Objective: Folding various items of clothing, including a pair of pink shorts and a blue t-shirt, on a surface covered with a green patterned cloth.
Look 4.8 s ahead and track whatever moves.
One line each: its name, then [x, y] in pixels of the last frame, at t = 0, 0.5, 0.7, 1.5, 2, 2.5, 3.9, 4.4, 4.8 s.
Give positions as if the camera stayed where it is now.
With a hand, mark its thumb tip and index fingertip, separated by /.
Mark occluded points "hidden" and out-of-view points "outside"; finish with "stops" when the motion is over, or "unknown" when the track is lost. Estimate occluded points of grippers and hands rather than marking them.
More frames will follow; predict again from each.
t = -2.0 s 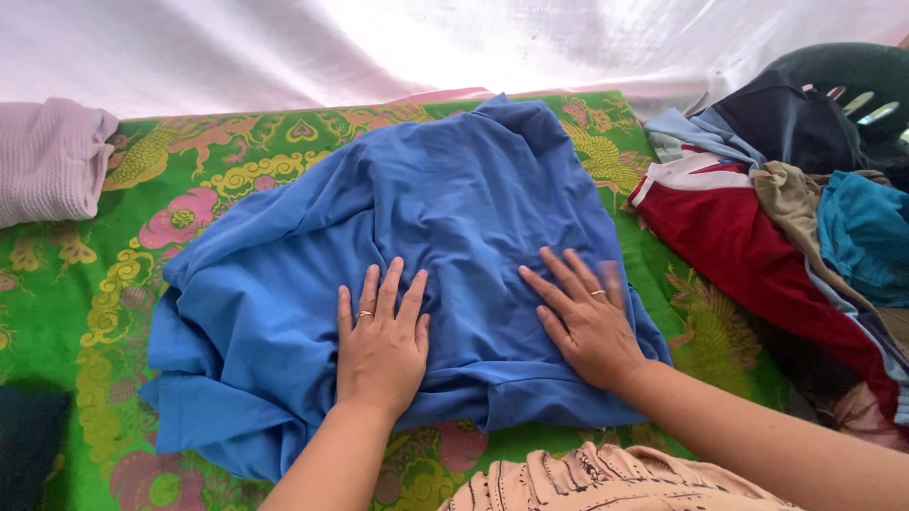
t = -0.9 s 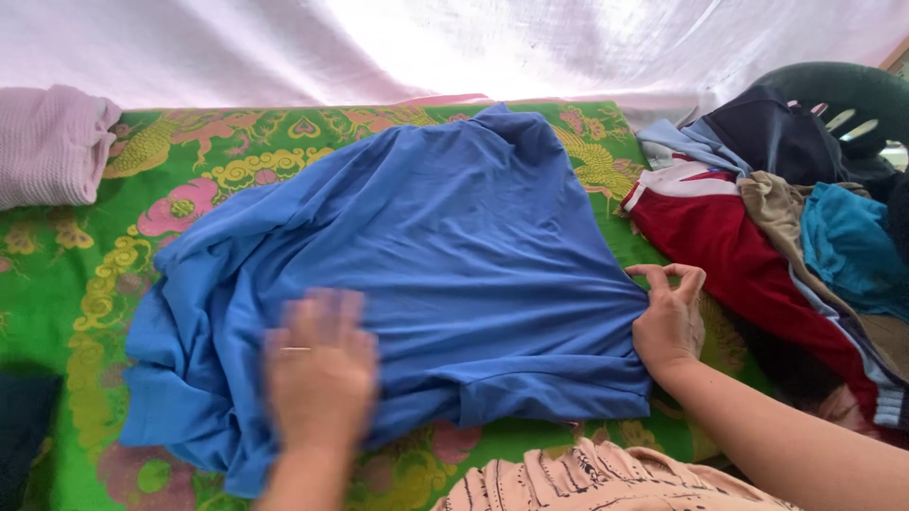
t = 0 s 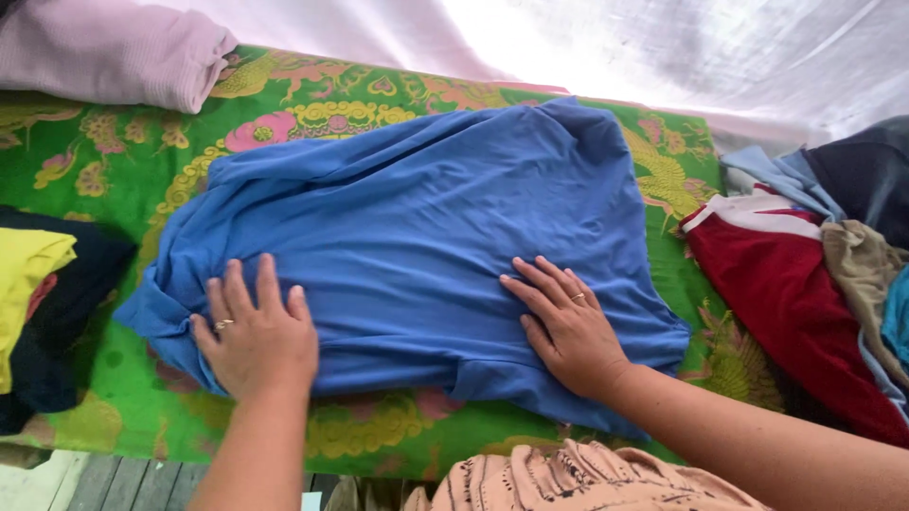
blue t-shirt: [419, 263] [402, 255] [394, 250] [350, 260] [351, 236] [352, 225] [390, 227] [384, 197] [393, 191]
left hand: [303, 289]/[273, 255] [220, 205]/[204, 158] [258, 193]/[272, 147] [231, 157]/[224, 141] [221, 173]/[177, 151] [173, 195]/[167, 174] [462, 386]/[489, 334] [473, 347]/[489, 335] [445, 212]/[452, 225]
right hand: [523, 320]/[505, 279] [506, 283]/[504, 267] [429, 231]/[415, 200] [366, 131]/[361, 120] [338, 198]/[332, 134] [319, 299]/[324, 245] [530, 392]/[542, 356] [584, 360]/[588, 336] [684, 236]/[648, 250]

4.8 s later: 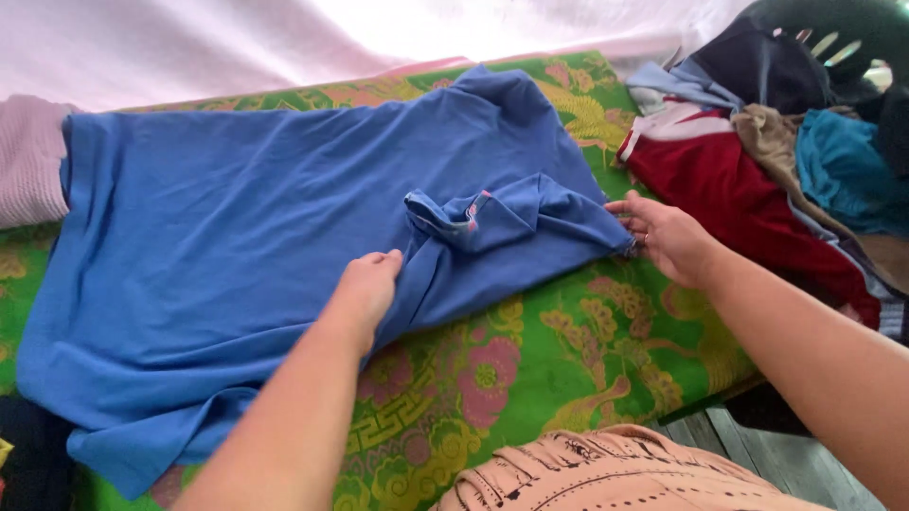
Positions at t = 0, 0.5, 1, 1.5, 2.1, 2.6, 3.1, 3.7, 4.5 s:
blue t-shirt: [327, 248] [332, 263] [330, 261] [324, 274] [338, 273] [339, 281] [335, 283] [338, 298] [335, 286]
left hand: [400, 255]/[409, 265] [471, 349]/[452, 332] [484, 315]/[491, 293] [398, 216]/[376, 220] [466, 326]/[440, 298] [470, 361]/[449, 317] [364, 405]/[366, 390] [114, 480]/outside outside/[43, 451]
right hand: [632, 195]/[601, 217] [662, 271]/[655, 261] [549, 306]/[537, 258] [602, 219]/[607, 204] [675, 301]/[690, 281] [657, 307]/[663, 260] [441, 380]/[402, 363] [430, 383]/[415, 366] [433, 360]/[438, 348]

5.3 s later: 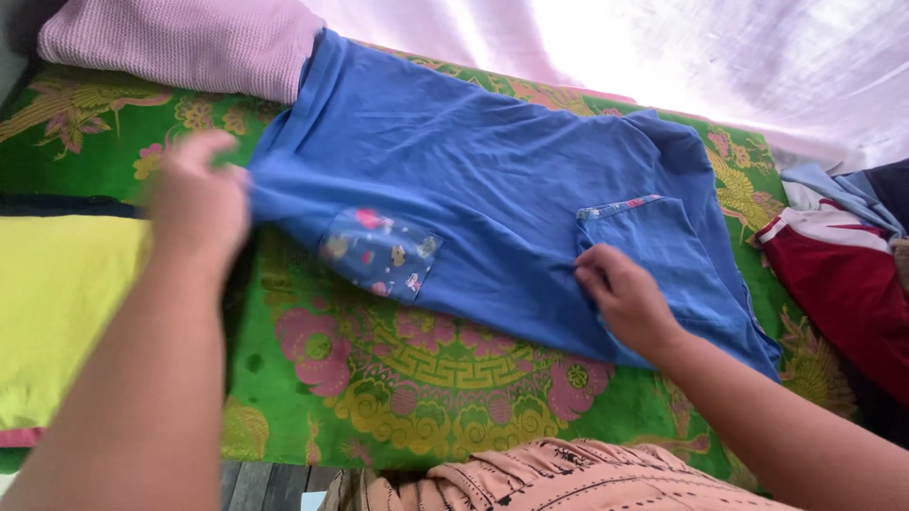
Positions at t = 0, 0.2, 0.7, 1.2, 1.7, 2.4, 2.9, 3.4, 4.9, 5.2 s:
blue t-shirt: [497, 206] [490, 214] [492, 206] [481, 203] [483, 212] [483, 212] [476, 222] [495, 220] [524, 215] [527, 223]
left hand: [244, 180]/[226, 144] [174, 221]/[174, 189] [270, 191]/[289, 203] [235, 161]/[229, 153] [359, 245]/[324, 207] [560, 262]/[571, 208] [607, 223]/[586, 204] [636, 211]/[640, 236] [653, 356]/[671, 326] [653, 353]/[676, 328]
right hand: [581, 273]/[581, 268] [577, 276]/[579, 251] [533, 313]/[520, 295] [581, 260]/[581, 223] [568, 305]/[568, 254] [686, 301]/[693, 262] [711, 225]/[731, 194] [755, 236]/[748, 224] [757, 297]/[787, 254] [762, 298]/[754, 261]

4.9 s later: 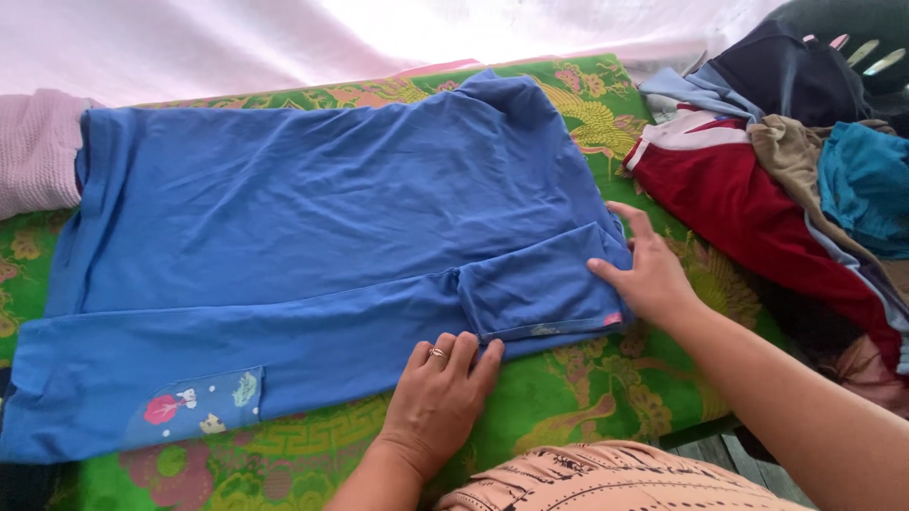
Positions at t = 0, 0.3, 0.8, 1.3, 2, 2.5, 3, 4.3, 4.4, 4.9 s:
blue t-shirt: [334, 255] [337, 265] [337, 274] [337, 274] [271, 283] [283, 258] [298, 306] [318, 321] [323, 321] [334, 312]
left hand: [486, 376]/[497, 337] [488, 371]/[505, 336] [383, 376]/[372, 341] [67, 404]/[14, 397] [305, 238]/[304, 210] [219, 108]/[222, 119] [254, 290]/[254, 251] [334, 281]/[306, 225] [334, 279]/[307, 225] [297, 263]/[299, 248]
right hand: [592, 263]/[611, 208] [599, 262]/[584, 223] [617, 272]/[607, 239] [504, 314]/[496, 267] [462, 190]/[460, 162] [478, 108]/[474, 88] [581, 216]/[566, 193] [580, 295]/[566, 300] [591, 320]/[575, 321] [600, 196]/[610, 182]

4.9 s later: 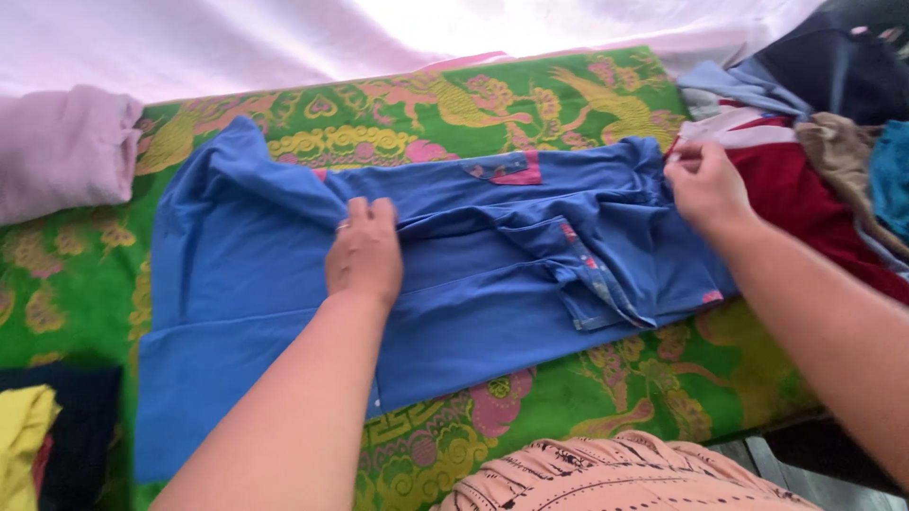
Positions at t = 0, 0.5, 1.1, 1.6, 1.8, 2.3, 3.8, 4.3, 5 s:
blue t-shirt: [412, 277] [412, 277] [410, 267] [438, 258] [420, 259] [427, 265] [422, 266] [400, 285] [391, 270]
left hand: [378, 229]/[379, 215] [401, 254]/[408, 245] [549, 234]/[569, 202] [554, 115]/[558, 127] [512, 167]/[457, 159] [516, 215]/[493, 143] [458, 151]/[437, 113] [452, 241]/[439, 199] [288, 142]/[287, 137]
right hand: [672, 165]/[681, 152] [638, 138]/[656, 119] [590, 187]/[579, 187] [676, 104]/[628, 143] [643, 137]/[629, 138] [683, 172]/[675, 145] [656, 118]/[664, 103] [563, 186]/[572, 140] [473, 266]/[454, 211]

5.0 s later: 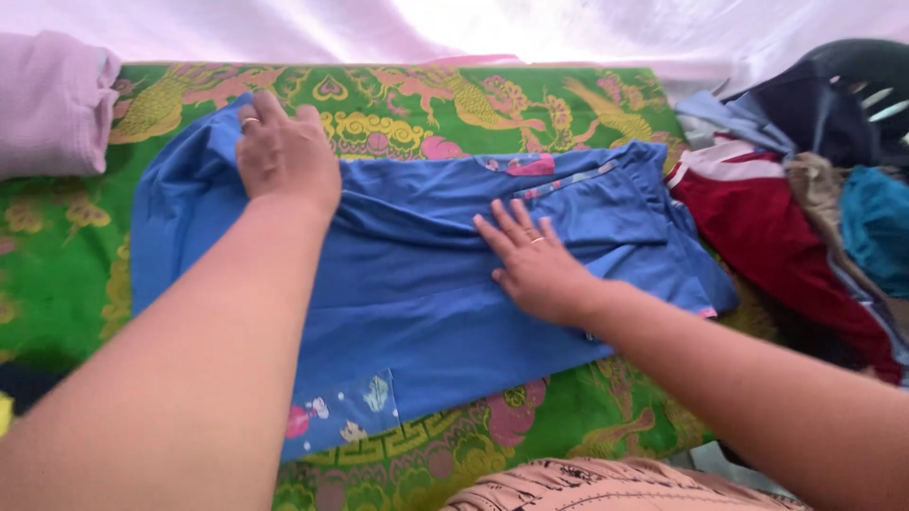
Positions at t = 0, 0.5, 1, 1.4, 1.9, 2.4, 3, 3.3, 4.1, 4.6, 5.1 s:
blue t-shirt: [412, 277] [427, 269] [387, 293] [385, 299] [404, 299] [388, 286] [393, 308] [405, 298] [426, 296] [431, 290] [437, 300]
left hand: [312, 133]/[307, 128] [325, 131]/[300, 122] [141, 279]/[120, 283] [131, 286]/[66, 268] [153, 225]/[75, 238] [131, 187]/[84, 172] [333, 303]/[295, 254] [369, 316]/[362, 289] [364, 304]/[344, 288] [366, 309]/[327, 255] [367, 310]/[333, 258]
right hand: [495, 277]/[479, 220] [532, 270]/[473, 219] [455, 265]/[433, 229] [464, 231]/[463, 218] [474, 216]/[467, 202] [481, 166]/[489, 152] [534, 226]/[535, 182] [636, 223]/[684, 202] [674, 199]/[679, 178] [674, 145]/[686, 123] [550, 211]/[556, 164]

